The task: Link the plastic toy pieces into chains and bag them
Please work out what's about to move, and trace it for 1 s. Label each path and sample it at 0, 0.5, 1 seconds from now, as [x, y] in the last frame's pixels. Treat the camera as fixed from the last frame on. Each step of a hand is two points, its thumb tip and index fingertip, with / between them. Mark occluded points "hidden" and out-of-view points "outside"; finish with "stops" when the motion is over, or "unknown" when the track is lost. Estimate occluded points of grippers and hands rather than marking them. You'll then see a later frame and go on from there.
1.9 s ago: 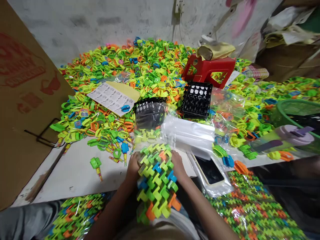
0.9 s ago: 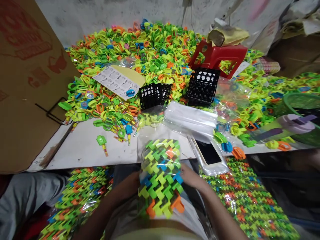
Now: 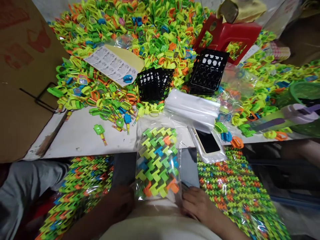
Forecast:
clear bag of colorful toys on a tray: [158, 161] [151, 132] [160, 112]
right hand: [181, 207]/[186, 214] [209, 87]/[218, 111] [207, 99]/[197, 114]

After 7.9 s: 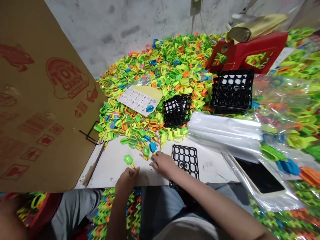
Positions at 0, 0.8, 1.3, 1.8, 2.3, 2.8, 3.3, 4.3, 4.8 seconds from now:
black plastic grid tray: [186, 163] [183, 169] [184, 169] [188, 177] [190, 183] [189, 186] [189, 185] [187, 182] [187, 182]
green toy watch with candy tube: [129, 161] [163, 147] [171, 142] [174, 148] [173, 155] [171, 154] [172, 156] stops
blue toy watch with candy tube: [153, 147] [197, 153] [193, 153] [189, 145] [185, 153] [179, 154] stops
small yellow candy tube: hidden [144, 156] [144, 156] [144, 156] [144, 156] [144, 156] [148, 156] [146, 169] outside
left hand: [138, 167]/[133, 175] [173, 147]/[172, 145] [176, 145]/[175, 145] [175, 153]/[173, 152] [172, 159]/[170, 159] [179, 161]/[171, 145] [145, 158]/[148, 152] [146, 171]/[146, 167] [8, 203]/[7, 203]
right hand: [151, 163]/[152, 159] [188, 162]/[188, 159] [188, 163]/[187, 160] [181, 150]/[180, 150] [178, 157]/[177, 157] [177, 159]/[177, 160] stops

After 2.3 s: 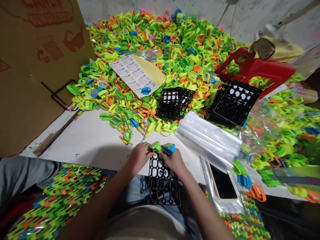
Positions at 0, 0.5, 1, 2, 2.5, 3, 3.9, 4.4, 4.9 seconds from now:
black plastic grid tray: [163, 178] [162, 180] [162, 180] [161, 177] [161, 176] [158, 174] [151, 170] [155, 168] [155, 168]
green toy watch with candy tube: [156, 147] [156, 147] [155, 149] [155, 148] [155, 149] [155, 150] [144, 148] stops
blue toy watch with candy tube: [169, 149] [163, 148] [162, 149] [161, 149] [161, 149] [162, 150] [151, 148] stops
small yellow candy tube: [124, 141] [124, 141] [128, 141] [122, 154] outside hidden hidden hidden hidden
left hand: [153, 151]/[151, 150] [162, 156]/[159, 137] [125, 142]/[130, 138] [122, 156]/[123, 153] outside outside [117, 107]/[115, 96] [119, 123]/[118, 122] [107, 130]/[108, 129]
right hand: [160, 151]/[159, 150] [158, 153]/[158, 154] [157, 153]/[158, 153] [157, 154]/[158, 154] [157, 154]/[157, 154] [156, 157]/[158, 157] [153, 154]/[149, 151] [155, 131]/[150, 132] [133, 109]/[133, 107]

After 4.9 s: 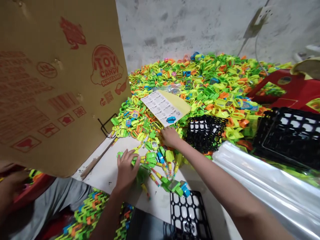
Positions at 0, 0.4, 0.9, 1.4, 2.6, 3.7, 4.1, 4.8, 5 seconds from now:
blue toy watch with picture face: hidden hidden hidden hidden [129, 123] [129, 123] [129, 123] [127, 122] [136, 140]
left hand: [139, 158]/[139, 157] [154, 191]/[154, 168] [145, 140]/[154, 133] [150, 144]/[156, 139] [144, 133]/[144, 123] [148, 124]/[151, 117] [152, 141]/[155, 134] [127, 126]/[128, 120] [130, 138]/[133, 132]
right hand: [161, 136]/[161, 134] [162, 140]/[158, 137] [161, 142]/[158, 138] [161, 129]/[161, 127] [147, 162]/[149, 158] [167, 154]/[165, 157] [168, 162]/[165, 166] [178, 167]/[175, 170] [182, 168]/[178, 172]

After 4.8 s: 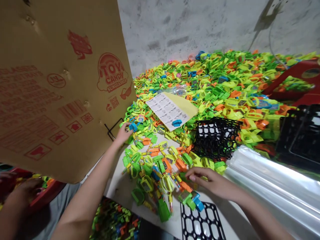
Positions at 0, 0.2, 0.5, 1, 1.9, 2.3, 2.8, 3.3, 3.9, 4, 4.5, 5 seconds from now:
blue toy watch with picture face: [133, 127] [142, 145] [157, 153] stops
green toy watch with candy tube: hidden hidden [123, 123] [117, 122] [124, 136] hidden hidden hidden hidden hidden hidden hidden
handful of green and yellow toy watches: hidden hidden hidden hidden hidden hidden hidden hidden hidden hidden [162, 136] [158, 144]
left hand: [133, 130]/[134, 124] [136, 143]/[139, 137] [130, 125]/[128, 118] [121, 122]/[121, 119] [126, 139]/[126, 137] [136, 151]/[137, 146] [140, 128]/[139, 127] [156, 112]/[155, 113] [158, 131]/[157, 130] [158, 131]/[157, 130] [158, 133]/[157, 130] [147, 146]/[150, 145]
right hand: [188, 176]/[185, 179] [193, 178]/[188, 181] [192, 180]/[188, 184] [198, 183]/[193, 187] [202, 182]/[194, 184] [211, 187]/[202, 187] [224, 200]/[214, 199] [227, 195]/[218, 197] [224, 194]/[215, 197] [216, 181]/[209, 185] [175, 138]/[175, 136] [169, 149]/[170, 146]

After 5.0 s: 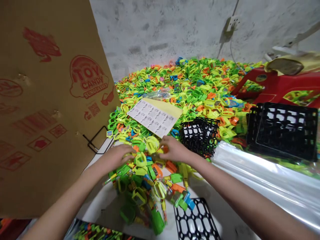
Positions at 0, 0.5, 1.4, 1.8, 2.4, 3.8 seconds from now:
white and yellow sticker sheets: [154, 117] [154, 117] [159, 110] [157, 114] [155, 109] hidden
handful of green and yellow toy watches: [147, 150] [147, 172] [146, 137] [146, 148] [138, 165] hidden
left hand: [134, 155]/[138, 153] [142, 138]/[140, 139] [137, 147]/[141, 135] unknown
right hand: [158, 155]/[159, 151] [168, 139]/[169, 139] [155, 140]/[156, 138] [153, 157]/[158, 153] [156, 131]/[153, 127] [240, 207]/[227, 200]

